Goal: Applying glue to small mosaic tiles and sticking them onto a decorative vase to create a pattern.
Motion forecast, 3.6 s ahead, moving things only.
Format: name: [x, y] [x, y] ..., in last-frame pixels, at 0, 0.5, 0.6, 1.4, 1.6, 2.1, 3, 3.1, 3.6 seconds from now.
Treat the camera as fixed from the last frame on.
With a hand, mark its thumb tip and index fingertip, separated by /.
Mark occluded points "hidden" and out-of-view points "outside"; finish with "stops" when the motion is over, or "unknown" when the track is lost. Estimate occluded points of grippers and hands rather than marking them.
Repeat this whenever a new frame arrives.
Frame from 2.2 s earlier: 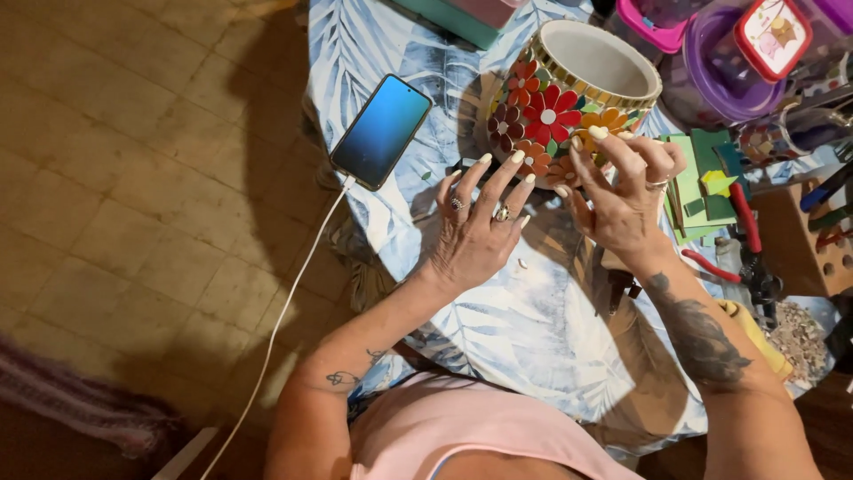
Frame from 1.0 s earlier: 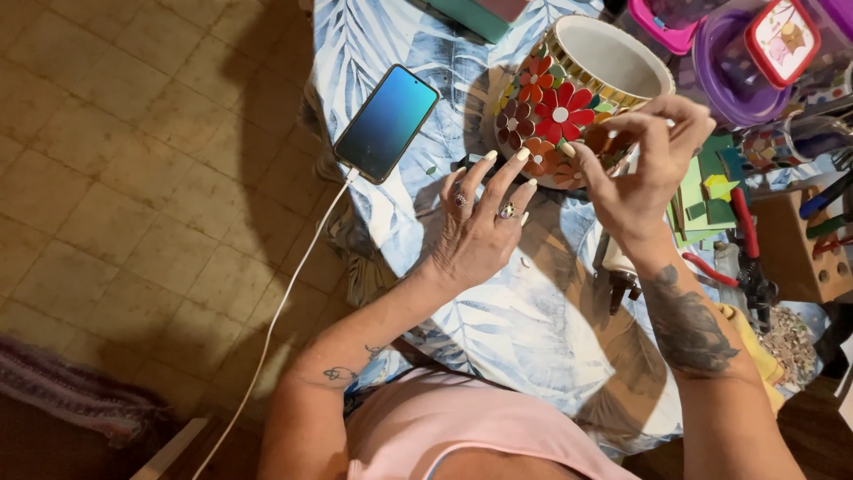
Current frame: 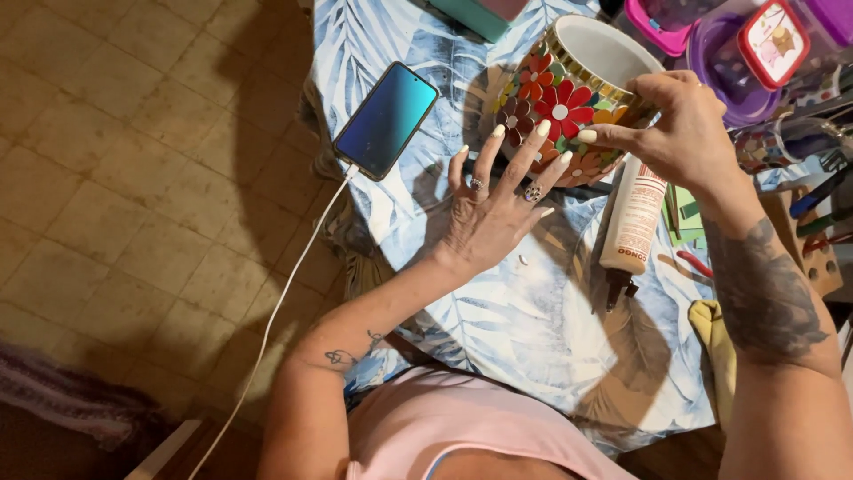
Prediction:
left hand: [546, 201]/[563, 156] [543, 197]/[566, 157] [542, 198]/[560, 159] [513, 201]/[532, 165] [516, 209]/[530, 171] [534, 236]/[539, 190] [573, 248]/[564, 211] [535, 210]/[546, 177] [497, 172]/[488, 147]
right hand: [586, 138]/[625, 128] [593, 137]/[618, 103] [614, 121]/[626, 86] [592, 243]/[593, 244] [571, 290]/[565, 286] [586, 303]/[575, 296] [674, 187]/[703, 99] [652, 179]/[644, 83] [618, 160]/[611, 115]

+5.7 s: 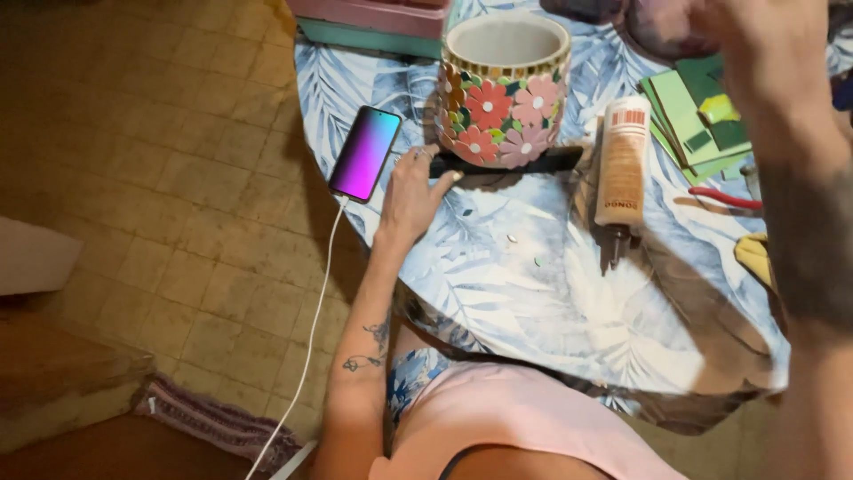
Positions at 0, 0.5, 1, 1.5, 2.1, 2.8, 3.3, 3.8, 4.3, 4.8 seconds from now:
left hand: [457, 174]/[439, 152] [443, 168]/[420, 141] [430, 162]/[420, 137] [439, 156]/[437, 133] [436, 161]/[438, 134] [408, 175]/[403, 150] [396, 176]/[388, 156] [451, 184]/[427, 154] [446, 177]/[432, 157] [449, 177]/[437, 160]
right hand: outside/[683, 32] [598, 272]/[581, 285] [593, 290]/[601, 314] [685, 298]/[681, 319] [680, 293]/[681, 318] [678, 286]/[670, 270] [644, 265]/[659, 258] [542, 151]/[530, 93] [534, 114]/[537, 92] [513, 117]/[525, 82]

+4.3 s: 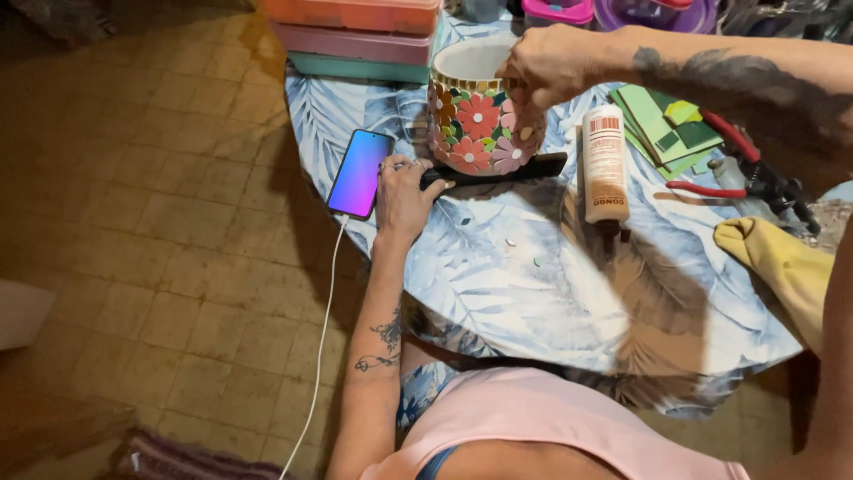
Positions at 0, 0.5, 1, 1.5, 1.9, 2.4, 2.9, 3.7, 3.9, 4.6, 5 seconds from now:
flower mosaic vase: [486, 105] [505, 104] [498, 86] [508, 97] [507, 100] [507, 106] [503, 114] stops
small pale leaf-shaped tile: [510, 243] [510, 243] [510, 243] [510, 243] [510, 243] [510, 243] [510, 243] [510, 243] [510, 243] [511, 240] [534, 233]
left hand: [445, 180]/[430, 163] [448, 180]/[435, 165] [452, 180]/[434, 161] [453, 181]/[433, 161] [452, 179]/[431, 168] [453, 177]/[432, 164] [444, 184]/[430, 163] [449, 213]/[429, 194] [441, 211]/[420, 193] [439, 212]/[423, 194] [456, 218]/[445, 201]
right hand: [524, 114]/[525, 95] [507, 117]/[514, 86] [486, 80]/[501, 72] [465, 105]/[481, 80] [460, 113]/[478, 89] [456, 129]/[465, 88] unknown

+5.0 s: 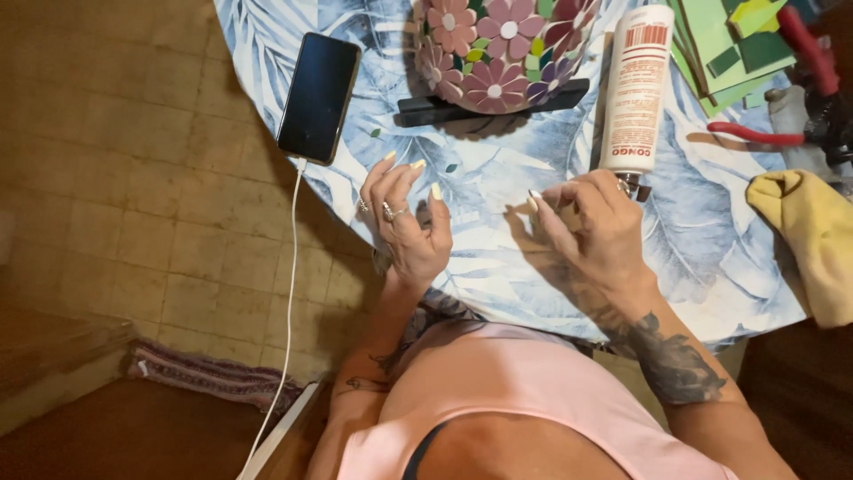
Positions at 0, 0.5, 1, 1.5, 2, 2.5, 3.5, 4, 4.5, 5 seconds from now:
small pale leaf-shaped tile: [532, 195] [545, 205] [549, 205] [543, 206] [536, 209] [549, 157] [521, 116] [517, 111] stops
left hand: [434, 187]/[419, 168] [447, 174]/[439, 151] [460, 170]/[454, 148] [457, 171]/[453, 149] [450, 175]/[446, 153] [461, 185]/[459, 163] [490, 152]/[477, 152] [509, 125]/[477, 136] [504, 126]/[474, 131] [508, 120]/[484, 125]
right hand: [539, 197]/[554, 199] [558, 205]/[571, 207] [572, 204]/[586, 206] [564, 207]/[578, 208] [551, 210]/[565, 212] [554, 167]/[566, 162] [520, 123]/[540, 118] [518, 119]/[537, 115] [520, 119]/[526, 125] [519, 107]/[534, 110]

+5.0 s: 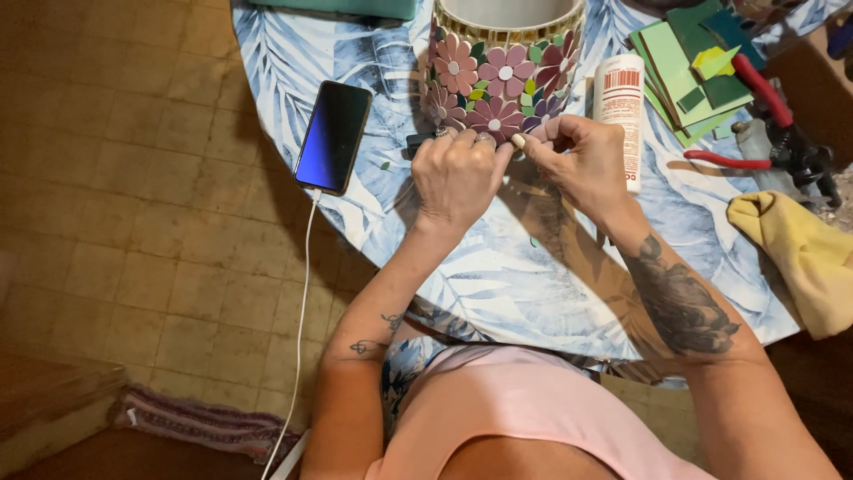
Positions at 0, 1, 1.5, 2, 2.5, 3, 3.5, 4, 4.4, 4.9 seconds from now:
left hand: [509, 146]/[488, 151] [512, 148]/[492, 148] [508, 148]/[487, 152] [512, 149]/[490, 154] [504, 151]/[499, 145] [503, 156]/[499, 153] [476, 161]/[473, 136] [467, 165]/[467, 141] [471, 168]/[471, 145] [467, 173]/[468, 148]
right hand: [518, 135]/[531, 138] [531, 136]/[536, 134] [528, 135]/[535, 134] [526, 139]/[538, 143] [525, 138]/[540, 139] [523, 135]/[544, 138] [513, 152]/[513, 163] [515, 140]/[516, 152] [520, 140]/[521, 151] [536, 145]/[528, 150]

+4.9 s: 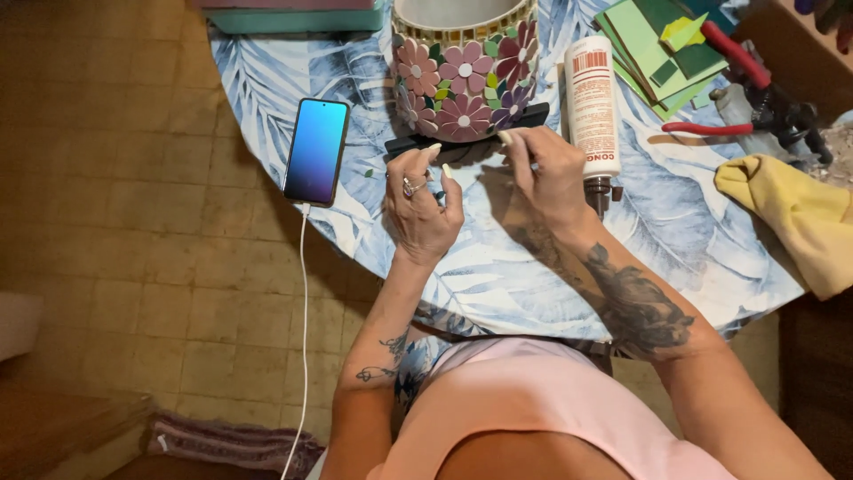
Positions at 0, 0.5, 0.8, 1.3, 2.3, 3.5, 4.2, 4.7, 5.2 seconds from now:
small green leaf-shaped tile: [521, 232] [521, 232] [521, 232] [521, 232] [521, 232] [521, 232] [521, 232] [524, 233] [535, 214]
left hand: [441, 171]/[436, 147] [437, 173]/[431, 150] [432, 172]/[429, 149] [434, 172]/[429, 150] [419, 177]/[405, 153] [458, 222]/[446, 195] [450, 219]/[438, 192] [439, 219]/[424, 194] [449, 219]/[438, 194]
right hand: [507, 136]/[501, 142] [492, 145]/[522, 124] [490, 130]/[526, 114] [480, 189]/[501, 135] [529, 176]/[542, 145] [480, 136]/[524, 18] [526, 243]/[534, 231] [529, 233]/[535, 230] [535, 214]/[538, 215]

